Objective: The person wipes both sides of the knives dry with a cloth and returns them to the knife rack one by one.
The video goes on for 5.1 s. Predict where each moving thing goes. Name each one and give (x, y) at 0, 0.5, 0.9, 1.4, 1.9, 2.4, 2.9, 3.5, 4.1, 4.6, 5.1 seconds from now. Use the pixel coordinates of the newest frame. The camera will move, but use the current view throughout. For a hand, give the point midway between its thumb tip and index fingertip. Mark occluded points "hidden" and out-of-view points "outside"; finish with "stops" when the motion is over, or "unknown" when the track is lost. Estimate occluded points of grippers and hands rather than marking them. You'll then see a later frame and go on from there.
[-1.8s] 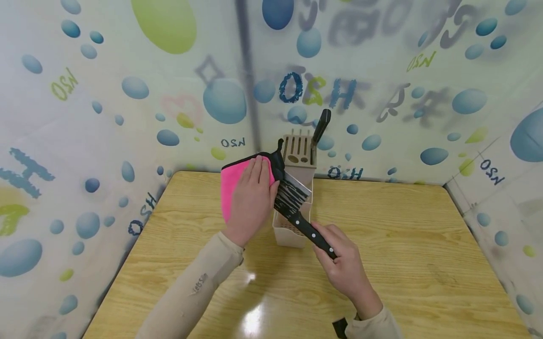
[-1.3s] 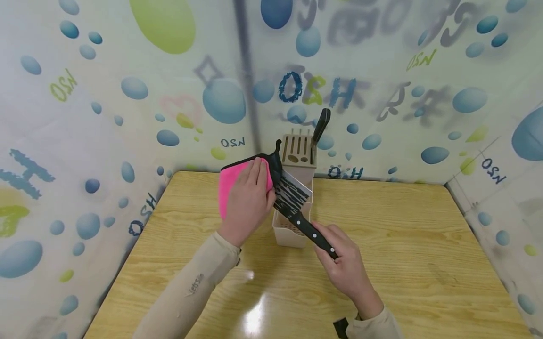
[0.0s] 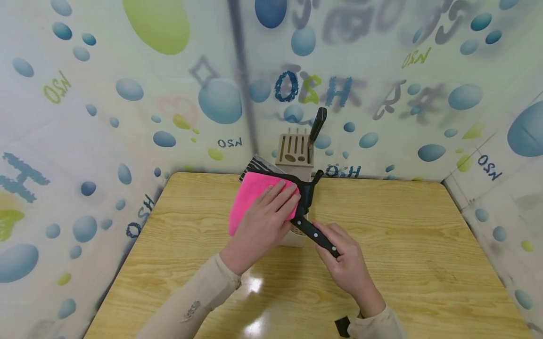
black-handled cleaver with striped blade: (300, 219) (302, 218) (298, 215) (291, 206) (291, 207) (292, 209) (295, 204) (304, 203) (296, 173) (297, 170) (300, 168)
pink cloth with black trim: (264, 198) (260, 201) (258, 198) (245, 190) (238, 186) (241, 190) (251, 191) (263, 197) (270, 203) (274, 203) (278, 201)
left hand: (290, 206) (286, 210) (282, 204) (270, 191) (259, 182) (261, 186) (271, 188) (285, 195) (293, 202) (298, 204) (305, 206)
right hand: (308, 234) (310, 233) (309, 234) (310, 235) (313, 237) (313, 240) (315, 233) (314, 227) (313, 223) (312, 215) (312, 208)

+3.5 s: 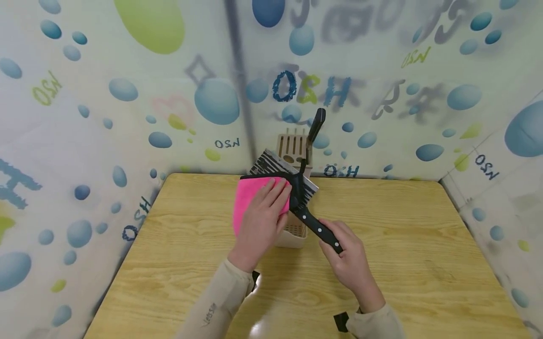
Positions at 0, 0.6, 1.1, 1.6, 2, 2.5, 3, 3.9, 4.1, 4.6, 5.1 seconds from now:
black-handled cleaver with striped blade: (303, 205) (295, 175) (296, 172) (299, 170) (300, 170) (300, 168) (301, 164) (307, 190) (304, 188) stops
pink cloth with black trim: (262, 200) (269, 206) (273, 206) (277, 204) (280, 204) (277, 201) (276, 196) (266, 190) (263, 188) (256, 180) (248, 174)
left hand: (284, 198) (292, 204) (298, 206) (304, 208) (305, 206) (299, 199) (298, 193) (286, 184) (283, 180) (276, 171) (266, 162)
right hand: (313, 230) (312, 226) (312, 218) (312, 211) (313, 209) (313, 211) (315, 214) (317, 220) stops

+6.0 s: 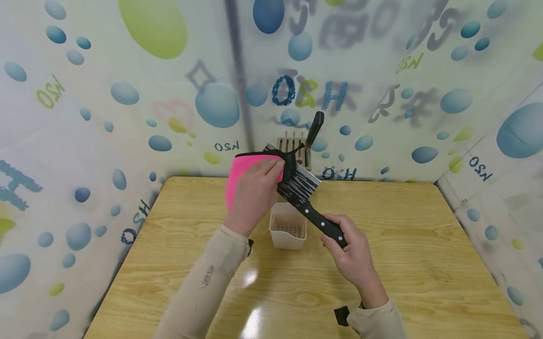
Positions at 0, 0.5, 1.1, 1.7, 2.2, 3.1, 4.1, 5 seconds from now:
black-handled cleaver with striped blade: (300, 193) (304, 194) (309, 200) (310, 205) (311, 209) (307, 197) (321, 209) (320, 208)
pink cloth with black trim: (255, 177) (262, 180) (270, 185) (275, 189) (277, 191) (264, 183) (280, 189) (278, 186)
left hand: (273, 168) (290, 179) (301, 188) (302, 196) (304, 198) (289, 185) (309, 199) (305, 195)
right hand: (318, 226) (319, 225) (321, 224) (322, 224) (322, 225) (322, 225) (322, 217) (325, 214)

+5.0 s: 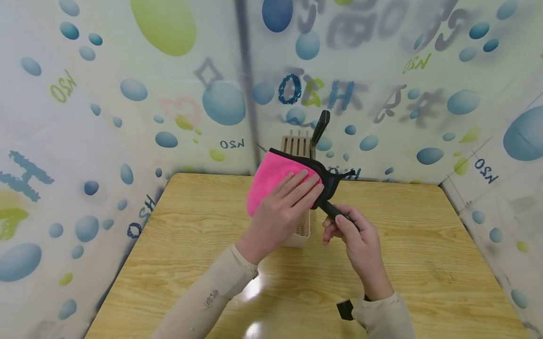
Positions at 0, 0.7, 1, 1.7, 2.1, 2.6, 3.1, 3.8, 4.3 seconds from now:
black-handled cleaver with striped blade: (325, 205) (304, 191) (302, 192) (302, 198) (307, 203) (314, 202) (315, 203) (316, 198) (319, 184)
pink cloth with black trim: (283, 183) (264, 168) (256, 165) (236, 165) (227, 169) (227, 186) (221, 201) (222, 212) (225, 215)
left hand: (310, 193) (288, 173) (278, 166) (249, 162) (238, 167) (237, 185) (235, 198) (235, 207) (242, 210)
right hand: (330, 212) (336, 216) (337, 218) (336, 217) (341, 216) (349, 214) (344, 217) (346, 210) (348, 194)

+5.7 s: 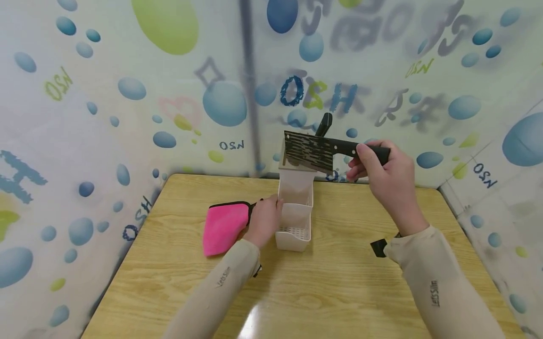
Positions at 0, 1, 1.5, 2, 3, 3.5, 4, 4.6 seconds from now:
black-handled cleaver with striped blade: (325, 152) (314, 136) (313, 130) (307, 128) (295, 128) (290, 131) (289, 133) (287, 137)
right hand: (355, 148) (335, 117) (327, 117) (317, 111) (291, 108) (284, 110) (283, 108) (281, 115)

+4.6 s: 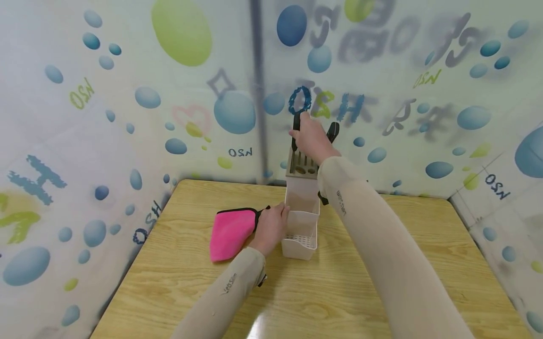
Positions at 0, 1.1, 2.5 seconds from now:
right hand: (289, 124) (288, 130) (293, 144)

